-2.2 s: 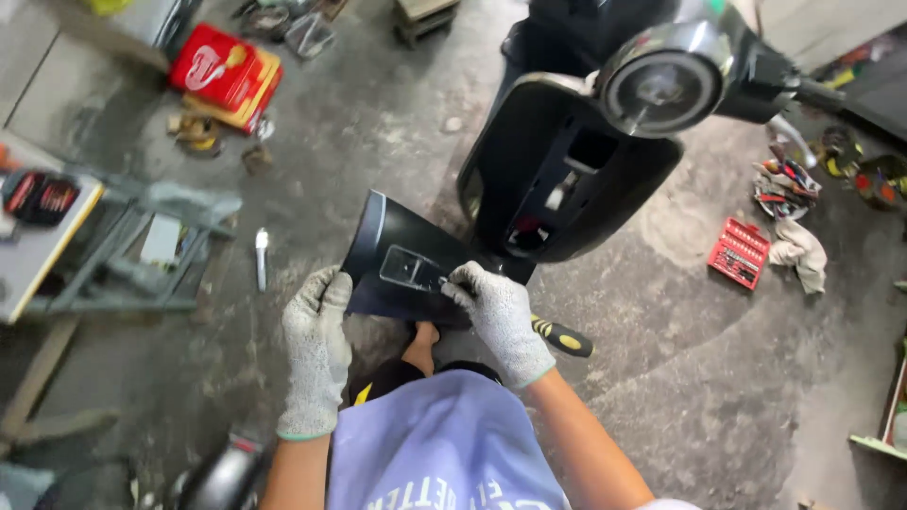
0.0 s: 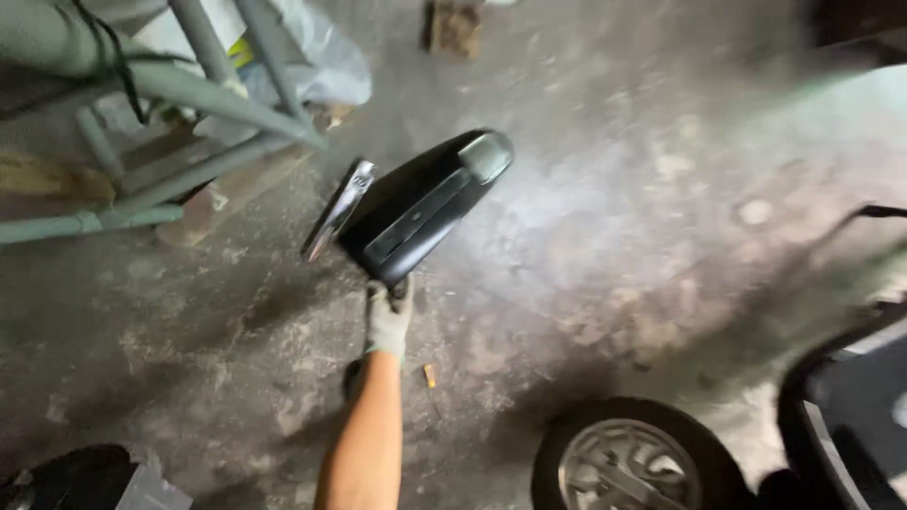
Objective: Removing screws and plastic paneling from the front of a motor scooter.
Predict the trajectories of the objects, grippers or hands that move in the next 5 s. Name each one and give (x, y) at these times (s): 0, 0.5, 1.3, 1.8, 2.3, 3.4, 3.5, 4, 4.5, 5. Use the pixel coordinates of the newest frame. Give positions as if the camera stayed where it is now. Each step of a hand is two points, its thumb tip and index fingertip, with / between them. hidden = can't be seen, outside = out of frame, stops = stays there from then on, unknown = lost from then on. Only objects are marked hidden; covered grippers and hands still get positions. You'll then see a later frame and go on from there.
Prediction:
left hand: (373, 280)/(383, 271) (427, 405)/(430, 402) outside outside outside outside outside outside outside outside

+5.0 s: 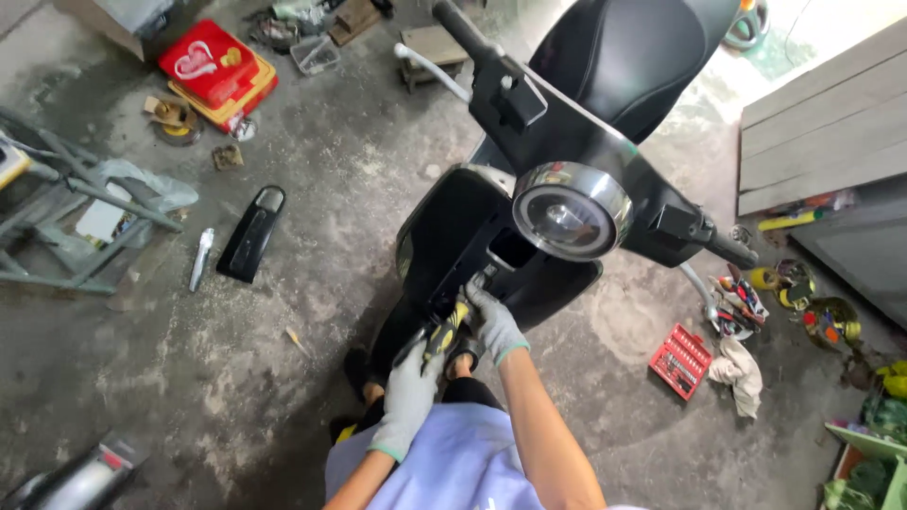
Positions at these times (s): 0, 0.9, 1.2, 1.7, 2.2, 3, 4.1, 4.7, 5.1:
yellow and black screwdriver: (459, 313) (457, 317) (460, 316) (462, 321) (464, 319) (461, 317) (476, 305) (472, 306) (468, 308)
left hand: (441, 361)/(427, 343) (421, 349)/(456, 374) (451, 365)/(425, 347) (444, 356)/(438, 355) (443, 352)/(450, 362) (452, 355)/(426, 346) (468, 323)/(467, 331) (469, 339)/(450, 319) (447, 320)/(458, 314)
right hand: (470, 288)/(466, 291) (478, 293)/(467, 289) (478, 288)/(473, 289) (480, 292)/(475, 290) (481, 290)/(473, 288) (478, 288)/(471, 293) (498, 287)/(492, 271) stops

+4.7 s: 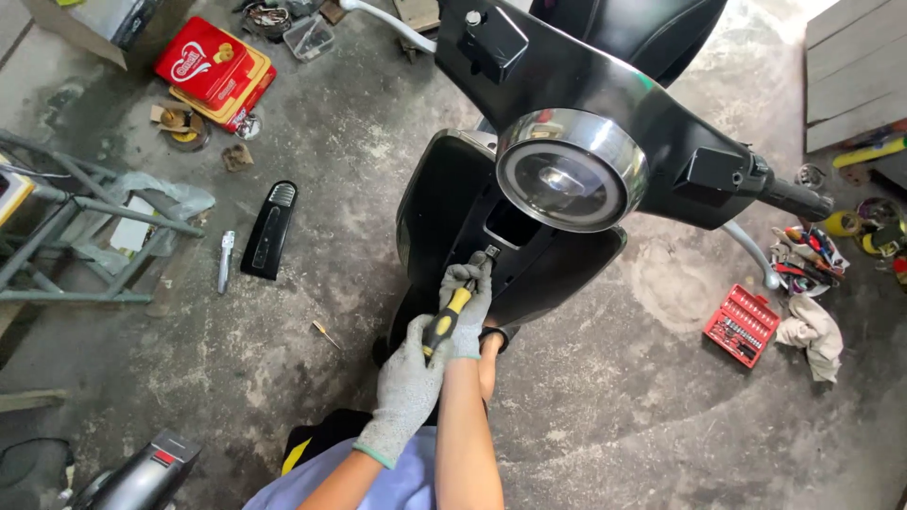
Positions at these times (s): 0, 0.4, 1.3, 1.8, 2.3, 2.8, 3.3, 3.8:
yellow and black screwdriver: (459, 299) (457, 300) (454, 307) (460, 300) (453, 282) (468, 275) (463, 276) (462, 270)
left hand: (449, 341)/(429, 319) (424, 322)/(440, 312) (419, 342)/(430, 325) (430, 337)/(430, 313) (434, 324)/(424, 296) (452, 332)/(433, 301) (449, 331)/(429, 299) (421, 312)/(438, 307)
right hand: (487, 266)/(489, 257) (490, 266)/(487, 261) (502, 260)/(494, 251) (501, 251)/(481, 241) (482, 243)/(484, 214) (501, 236)/(493, 216) (492, 240)/(484, 223) (485, 241)/(476, 238)

